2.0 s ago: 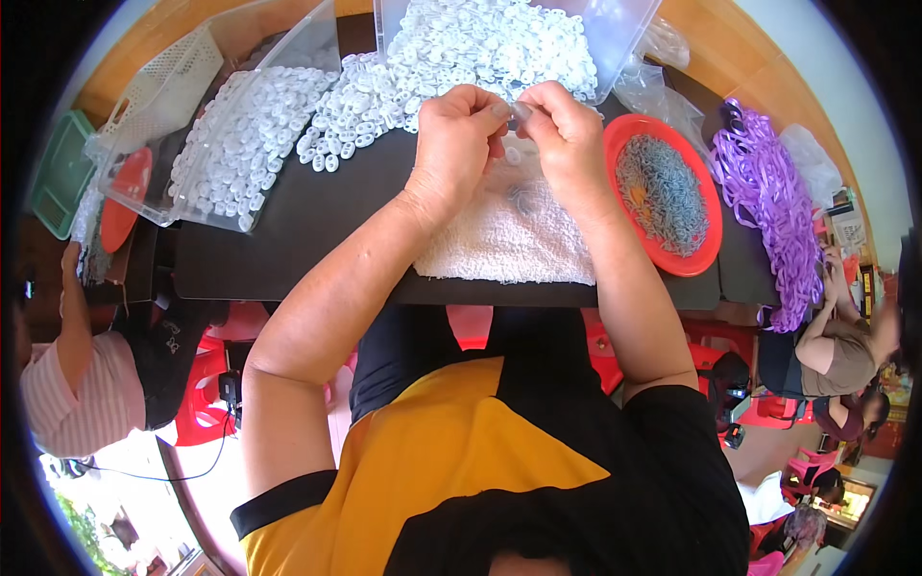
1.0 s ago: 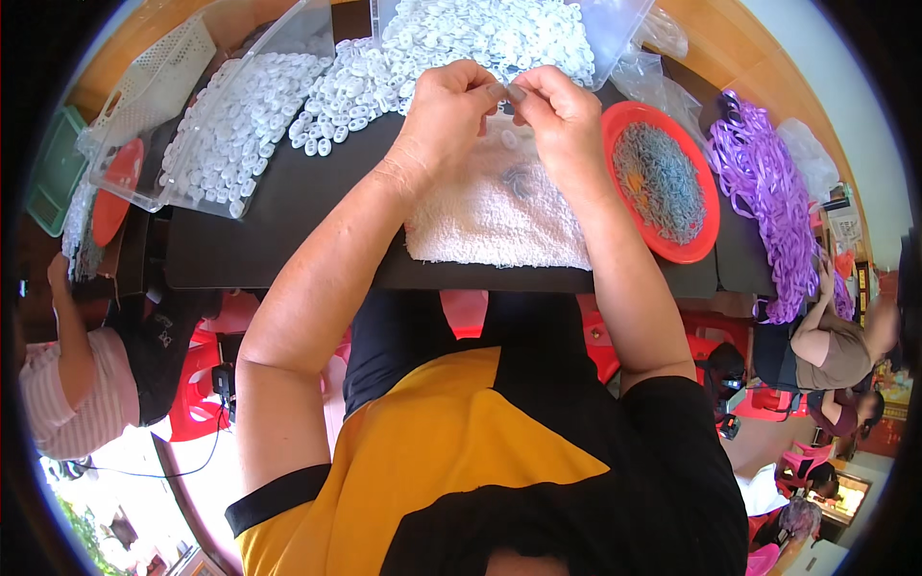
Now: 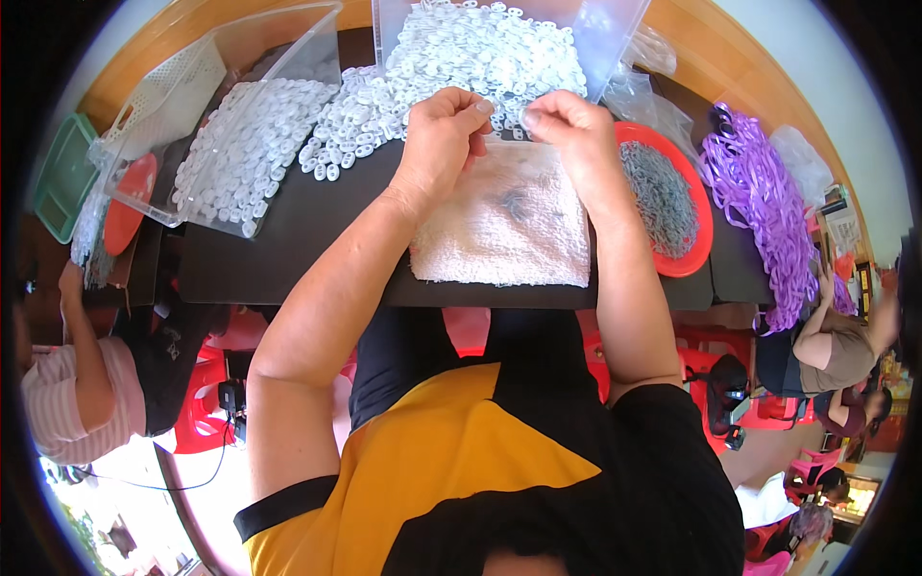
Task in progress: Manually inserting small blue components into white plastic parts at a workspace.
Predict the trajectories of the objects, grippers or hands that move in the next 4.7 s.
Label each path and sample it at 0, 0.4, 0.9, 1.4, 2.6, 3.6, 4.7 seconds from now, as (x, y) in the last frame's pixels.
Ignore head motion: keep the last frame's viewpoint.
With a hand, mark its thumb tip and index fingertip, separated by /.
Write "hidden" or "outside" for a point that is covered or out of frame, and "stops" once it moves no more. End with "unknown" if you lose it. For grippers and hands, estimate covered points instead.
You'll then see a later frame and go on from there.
left hand: (489, 107)/(490, 115) (505, 116)/(501, 126) (505, 118)/(499, 129) (506, 120)/(503, 127) (531, 142)/(529, 114) (528, 142)/(515, 123) (511, 122)/(511, 134)
right hand: (526, 116)/(525, 118) (534, 108)/(527, 110) (528, 109)/(524, 111) (517, 112)/(517, 116) (535, 112)/(523, 130) (525, 117)/(520, 141) (518, 112)/(518, 119)

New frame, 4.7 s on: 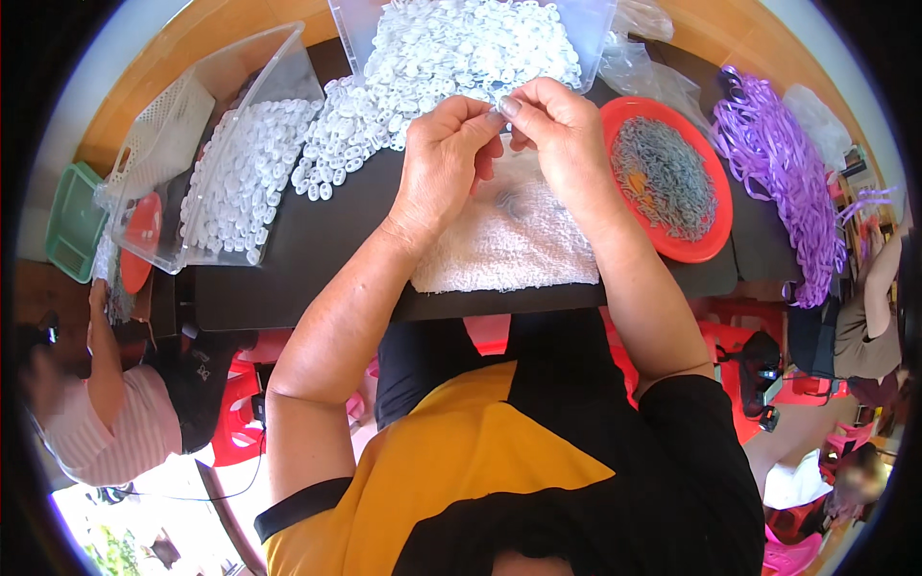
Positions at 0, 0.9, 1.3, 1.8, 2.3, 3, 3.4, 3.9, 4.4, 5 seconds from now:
small white plastic part: (501, 108) (518, 95) (516, 96) (506, 103) (495, 103) (505, 102) (493, 103) (498, 99) (500, 105) (495, 122)
left hand: (496, 116)/(501, 127) (492, 107)/(494, 118) (494, 107)/(495, 119) (497, 110)/(495, 122) (491, 113)/(491, 122) (498, 108)/(499, 118) (492, 108)/(495, 120) (492, 105)/(494, 115) (507, 112)/(506, 93) (514, 131)/(501, 113)
right hand: (502, 104)/(505, 110) (527, 89)/(518, 95) (525, 90)/(516, 93) (511, 93)/(510, 101) (502, 98)/(504, 111) (515, 89)/(514, 103) (502, 101)/(503, 112) (513, 92)/(506, 102) (520, 94)/(509, 115) (513, 105)/(504, 136)

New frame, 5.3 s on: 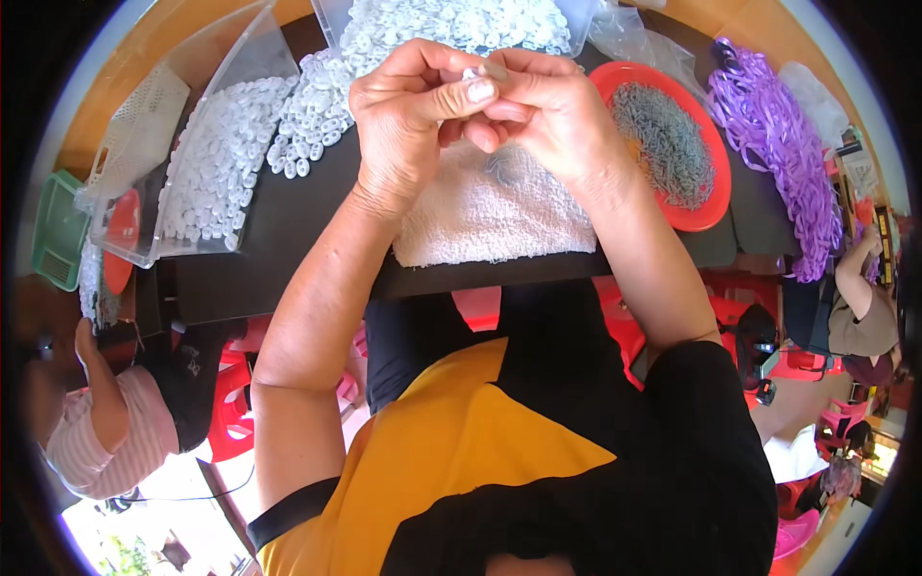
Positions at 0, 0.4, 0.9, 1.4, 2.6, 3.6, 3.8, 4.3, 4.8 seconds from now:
small white plastic part: (474, 75) (472, 71) (478, 62) (479, 68) (473, 64) (466, 77) (455, 93) (473, 79) (491, 66)
left hand: (492, 79)/(478, 67) (484, 70)/(476, 67) (465, 65)/(471, 72) (465, 69)/(475, 74) (460, 63)/(468, 74) (417, 56)/(432, 56) (421, 55)/(441, 51) (425, 54)/(471, 52) (428, 58)/(467, 63)
right hand: (496, 60)/(481, 92) (498, 58)/(481, 89) (485, 57)/(489, 75) (487, 62)/(487, 63) (489, 62)/(486, 62) (473, 85)/(468, 66) (465, 99)/(455, 82) (447, 116)/(443, 103) (454, 116)/(452, 108)

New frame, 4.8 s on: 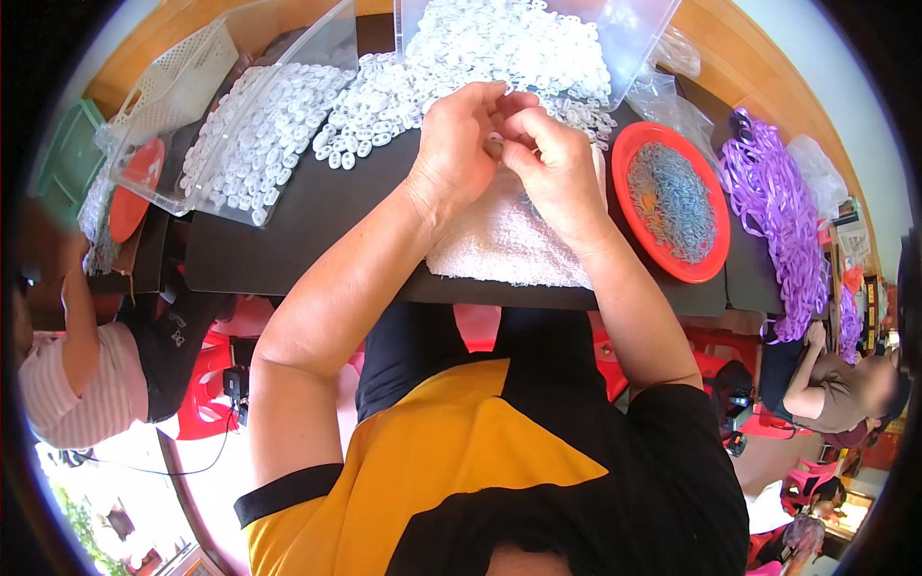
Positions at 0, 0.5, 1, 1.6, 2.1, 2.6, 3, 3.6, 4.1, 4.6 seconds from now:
small white plastic part: (546, 107) (564, 99) (557, 101) (533, 114) hidden hidden hidden (506, 110) (548, 89) (551, 96)
left hand: (490, 87)/(522, 99) (520, 97)/(524, 105) (532, 103)/(530, 110) (505, 91)/(516, 96) (493, 92)/(510, 94) (480, 91)/(494, 91) (471, 90)/(488, 93) (466, 87)/(477, 83) (494, 98)/(498, 103) (521, 103)/(520, 109)
right hand: (503, 145)/(503, 137) (570, 97)/(559, 99) (568, 99)/(557, 103) (537, 113)/(536, 117) (494, 150)/(487, 135) (487, 143)/(479, 128) (476, 148)/(473, 133) (507, 113)/(511, 105) (545, 91)/(547, 84) (553, 96)/(553, 91)

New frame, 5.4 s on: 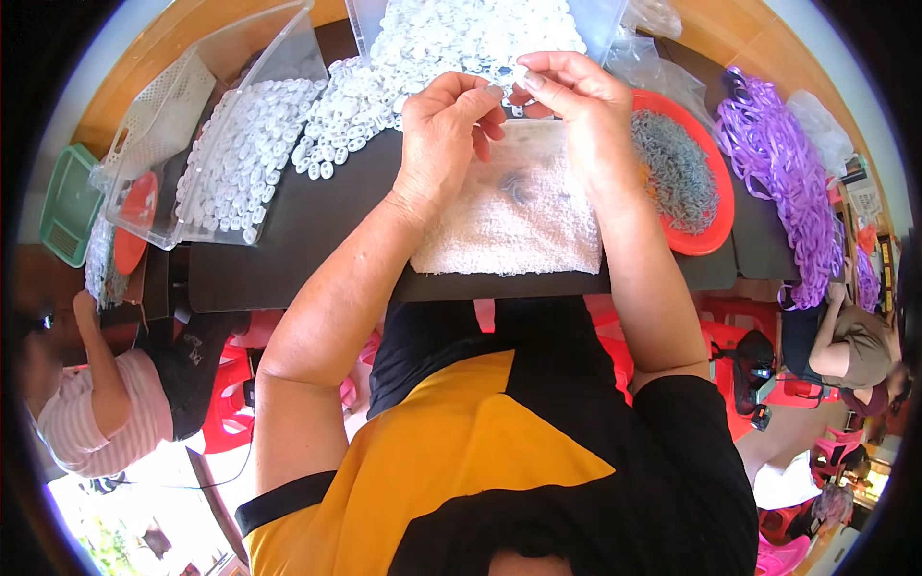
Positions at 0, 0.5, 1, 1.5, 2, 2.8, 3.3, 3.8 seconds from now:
small white plastic part: (520, 75) (509, 80) (508, 83) (512, 85) (501, 95) (506, 88) (512, 90) (506, 105)
left hand: (495, 91)/(498, 98) (496, 91)/(496, 98) (498, 90)/(498, 98) (503, 94)/(506, 98) (494, 98)/(493, 108) (495, 94)/(497, 103) (520, 104)/(518, 77) (525, 122)/(509, 96)
right hand: (530, 75)/(523, 63) (525, 79)/(520, 66) (523, 81)/(517, 75) (527, 80)/(517, 81) (510, 88)/(507, 96) (522, 80)/(509, 88) (530, 81)/(517, 101) (526, 91)/(514, 119)

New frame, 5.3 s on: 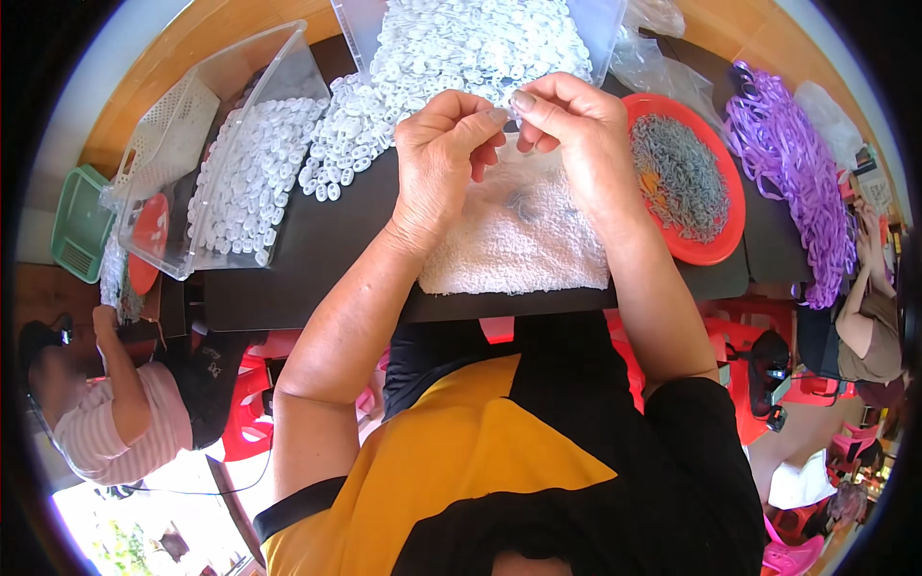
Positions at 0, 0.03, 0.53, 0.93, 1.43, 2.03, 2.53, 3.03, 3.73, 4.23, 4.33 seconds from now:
small white plastic part: (513, 111) (513, 111) (507, 114) (529, 96) (523, 99) (510, 108) (514, 102) (503, 115) (501, 106) hidden hidden
right hand: (518, 97)/(513, 107) (517, 97)/(515, 106) (514, 108)/(514, 111) (534, 89)/(528, 97) (527, 92)/(525, 99) (518, 98)/(516, 108) (521, 92)/(519, 108) (505, 106)/(509, 119) (509, 95)/(507, 109) (533, 86)/(519, 101) (532, 91)/(518, 105)

